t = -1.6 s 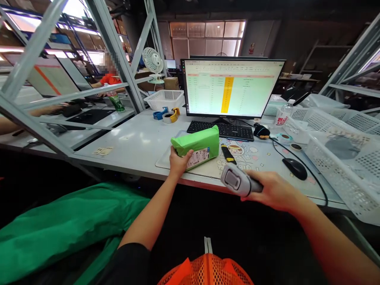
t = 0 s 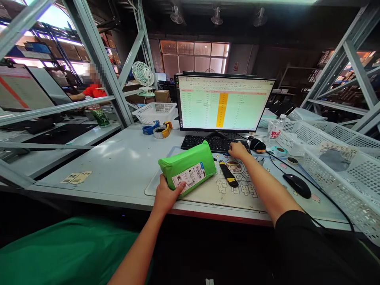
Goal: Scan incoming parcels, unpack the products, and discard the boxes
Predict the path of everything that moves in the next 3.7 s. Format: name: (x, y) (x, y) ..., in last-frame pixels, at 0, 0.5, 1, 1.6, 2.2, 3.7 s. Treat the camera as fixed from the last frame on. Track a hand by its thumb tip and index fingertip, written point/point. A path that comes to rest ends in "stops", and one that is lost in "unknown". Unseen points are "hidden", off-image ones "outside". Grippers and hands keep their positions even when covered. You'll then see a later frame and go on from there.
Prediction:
green plastic mailer bag: (188, 169) (188, 168) (194, 183) (191, 183) (193, 182) (205, 284)
black and yellow utility knife: (228, 174) (228, 174) (234, 162) (234, 181) hidden (248, 194)
left hand: (182, 181)/(171, 177) (182, 183)/(168, 176) (167, 195)/(172, 193) (160, 196)/(167, 192) (197, 181)/(196, 184) outside/(207, 260)
right hand: (231, 150)/(231, 149) (228, 152)/(229, 150) (236, 164)/(231, 160) (236, 179)/(229, 178) (217, 169)/(215, 158) (230, 256)/(225, 247)

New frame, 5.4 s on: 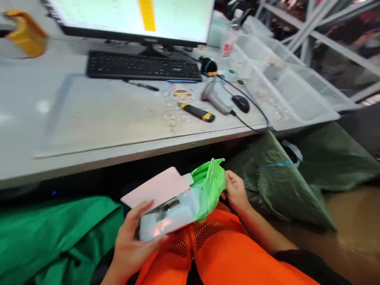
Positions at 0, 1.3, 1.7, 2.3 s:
grey handheld barcode scanner: (217, 96) (223, 94) (214, 58) (207, 73)
pale blue product packets: (164, 204) (153, 132) hidden hidden
left hand: (172, 222)/(161, 198) (153, 160)/(78, 162) unknown
right hand: (221, 171)/(220, 180) (220, 105)/(224, 94) (208, 84)/(215, 86) (206, 88)/(211, 81)

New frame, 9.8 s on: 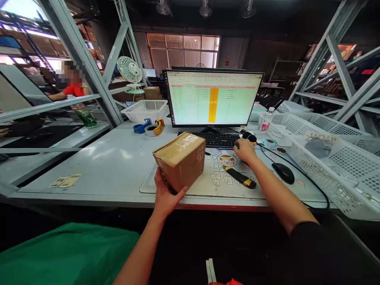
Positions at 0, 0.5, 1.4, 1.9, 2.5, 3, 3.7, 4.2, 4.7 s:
black and yellow utility knife: (239, 177) (239, 177) (233, 169) (215, 154) (221, 163) (238, 169) (217, 169) (229, 170) (202, 167)
small brown cardboard box: (180, 161) (182, 161) (178, 158) (174, 169) (179, 172) (184, 156) (193, 164) (193, 169) (186, 173)
left hand: (186, 187)/(156, 168) (186, 187)/(158, 168) (172, 175)/(163, 153) (164, 182)/(151, 165) (165, 185)/(155, 167) (185, 171)/(173, 150) (194, 174)/(193, 156) (190, 187)/(174, 165) (182, 193)/(167, 170)
right hand: (236, 148)/(236, 146) (224, 147)/(224, 147) (235, 174)/(232, 169) (200, 143)/(206, 150) (200, 153)/(207, 161) (226, 158)/(226, 156) (221, 175)/(215, 159) (223, 174)/(216, 165) (206, 165)/(208, 163)

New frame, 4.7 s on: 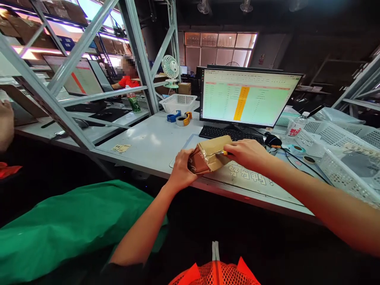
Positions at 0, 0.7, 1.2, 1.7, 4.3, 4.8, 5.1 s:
black and yellow utility knife: (224, 153) (254, 168) stops
small brown cardboard box: (210, 155) (204, 158) (203, 157) (203, 158) outside hidden hidden
left hand: (204, 171)/(196, 149) (189, 166)/(187, 144) (206, 158)/(201, 150) (204, 156)/(200, 155) unknown
right hand: (228, 152)/(230, 151) (235, 148)/(234, 144) (208, 145)/(204, 141) (202, 144)/(206, 143) unknown

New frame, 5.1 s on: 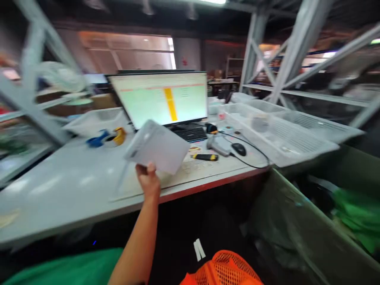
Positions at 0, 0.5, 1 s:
grey handheld barcode scanner: (218, 145) (211, 145) (204, 149)
white product box: (157, 148) (161, 156) (154, 166)
left hand: (144, 163)/(140, 160) (162, 177)/(144, 165) (148, 172)/(124, 161)

